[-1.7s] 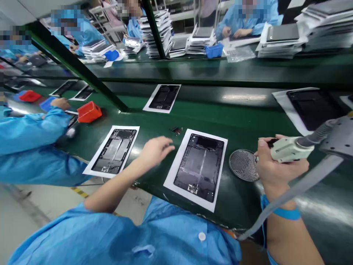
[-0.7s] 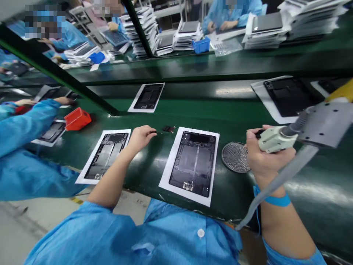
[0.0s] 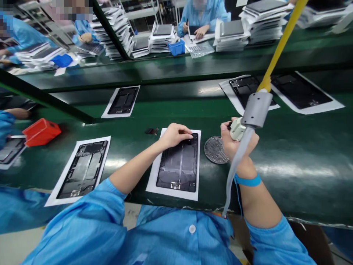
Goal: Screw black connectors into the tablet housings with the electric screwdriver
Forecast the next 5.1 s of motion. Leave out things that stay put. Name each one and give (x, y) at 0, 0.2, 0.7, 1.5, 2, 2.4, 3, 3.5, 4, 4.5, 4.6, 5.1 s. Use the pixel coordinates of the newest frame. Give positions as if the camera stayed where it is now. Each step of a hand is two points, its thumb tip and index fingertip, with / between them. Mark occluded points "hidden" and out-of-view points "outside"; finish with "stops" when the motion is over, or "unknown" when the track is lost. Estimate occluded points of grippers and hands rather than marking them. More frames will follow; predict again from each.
white electric screwdriver: (238, 129) (235, 129) (243, 130) (244, 129) (244, 129) (245, 129) (248, 126) (250, 126) (242, 113) (215, 112) stops
left hand: (193, 137)/(191, 136) (197, 136)/(197, 137) (198, 134)/(198, 135) (197, 136)/(198, 137) (195, 138)/(197, 138) (196, 138)/(199, 134) (199, 132)/(198, 135) (199, 132)/(199, 135) stops
right hand: (221, 128)/(227, 124) (222, 128)/(227, 123) (223, 128)/(231, 124) (222, 126)/(230, 121) (223, 126)/(230, 121) (222, 126)/(231, 120) (226, 123)/(239, 118) (228, 123)/(240, 117) (216, 113)/(229, 105) (198, 112)/(208, 107) (197, 112)/(207, 107) (200, 112)/(211, 107)

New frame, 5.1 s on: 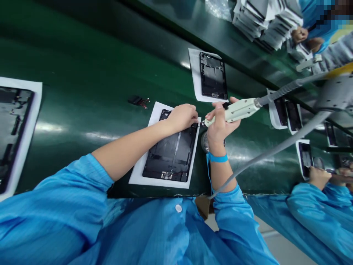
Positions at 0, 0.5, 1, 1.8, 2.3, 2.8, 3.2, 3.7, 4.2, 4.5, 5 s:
white electric screwdriver: (239, 110) (264, 124) (261, 124) (260, 125) (260, 124) (249, 111) (235, 109) (226, 106) (257, 134) (250, 135) (243, 133)
black tablet housing on white sheet: (171, 149) (171, 149) (171, 149) (171, 149) (171, 149) (171, 149) (171, 149) (171, 149) (171, 149) (170, 152) (143, 73)
left hand: (196, 119)/(195, 121) (197, 118)/(195, 121) (197, 119)/(196, 121) (197, 119)/(195, 121) (197, 119)/(195, 121) (196, 119)/(196, 120) (194, 118)/(196, 121) (193, 118)/(194, 121) (147, 151)/(140, 147) (152, 150)/(143, 146) (122, 63)/(120, 48)
right hand: (223, 103)/(232, 101) (248, 115)/(256, 114) (245, 115)/(255, 114) (243, 115)/(252, 115) (242, 115)/(252, 115) (230, 101)/(238, 99) (218, 99)/(225, 99) (211, 98)/(219, 99) (236, 124)/(247, 124) (232, 125)/(238, 124) (228, 124)/(232, 123)

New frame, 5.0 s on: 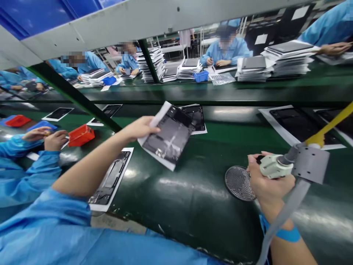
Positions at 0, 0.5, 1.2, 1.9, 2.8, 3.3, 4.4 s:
white electric screwdriver: (274, 166) (270, 165) (266, 163) (277, 163) (273, 161) (271, 162) (274, 165)
black tablet housing on white sheet: (169, 135) (155, 119) (150, 122) stops
black tablet housing on white sheet: (194, 118) (194, 118) (190, 125) (198, 194) stops
small black connector: hidden hidden hidden hidden (185, 157) (204, 163) (216, 172)
left hand: (162, 132)/(162, 126) (161, 116)/(158, 115) (181, 132)/(181, 129) (171, 158)/(169, 153) (188, 156)/(187, 152) (204, 167)/(205, 166) (218, 174)/(219, 173)

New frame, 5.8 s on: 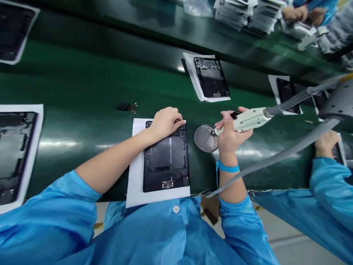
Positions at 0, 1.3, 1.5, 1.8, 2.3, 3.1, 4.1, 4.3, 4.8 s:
white electric screwdriver: (248, 120) (229, 102) (222, 103) (218, 102) (248, 105) (247, 108) (216, 105) (214, 104) (206, 104)
right hand: (227, 113)/(236, 110) (206, 100)/(216, 93) (199, 101)/(208, 93) (197, 102)/(206, 93) (220, 101)/(232, 96) (228, 103)/(237, 100) (195, 100)/(205, 97) (194, 99)/(203, 96) (185, 101)/(194, 95)

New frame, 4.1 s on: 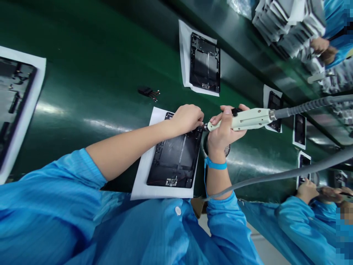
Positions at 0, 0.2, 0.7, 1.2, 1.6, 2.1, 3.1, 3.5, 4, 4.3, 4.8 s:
white electric screwdriver: (248, 119) (246, 117) (237, 115) (223, 110) (253, 132) (233, 132) (243, 131) (239, 132) (245, 134) (249, 135) (260, 138)
black tablet housing on white sheet: (175, 152) (175, 152) (175, 152) (175, 152) (175, 152) (180, 162) outside hidden hidden hidden hidden
black tablet housing on white sheet: (205, 63) (205, 63) (205, 63) (205, 63) (205, 63) (205, 63) (205, 63) (184, 43) (186, 36) (185, 118) (176, 158)
left hand: (199, 122)/(198, 124) (199, 121)/(198, 124) (196, 120)/(197, 122) (193, 118)/(194, 120) (155, 128)/(148, 118) (154, 156)/(140, 156) outside (149, 41)/(136, 31) (162, 49)/(157, 40) (162, 133)/(162, 115) (147, 116)/(144, 112)
right hand: (229, 108)/(237, 107) (229, 106)/(235, 105) (219, 106)/(226, 102) (207, 104)/(209, 102) (240, 124)/(241, 121) (223, 128)/(230, 121) (233, 127)/(241, 123) (230, 127)/(236, 122) unknown

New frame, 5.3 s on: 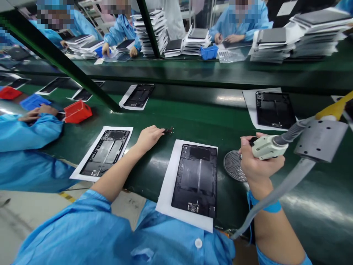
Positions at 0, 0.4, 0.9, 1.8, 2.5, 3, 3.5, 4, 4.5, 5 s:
white electric screwdriver: (268, 147) (269, 146) (265, 145) (300, 148) (296, 144) (294, 142) (289, 141) (250, 131) (245, 131) (303, 138)
small black connector: (165, 131) (171, 130) (214, 149) (218, 148) hidden hidden hidden hidden hidden hidden
left hand: (164, 134)/(165, 134) (169, 130)/(169, 132) (216, 150)/(216, 150) (218, 147)/(218, 149) stops
right hand: (241, 139)/(251, 135) (242, 137)/(252, 134) (240, 139)/(250, 135) (266, 137)/(283, 136) (269, 135)/(284, 133) (266, 133)/(282, 133) (265, 133)/(280, 132) (228, 128)/(238, 120) (222, 130)/(233, 122) (269, 131)/(287, 124)

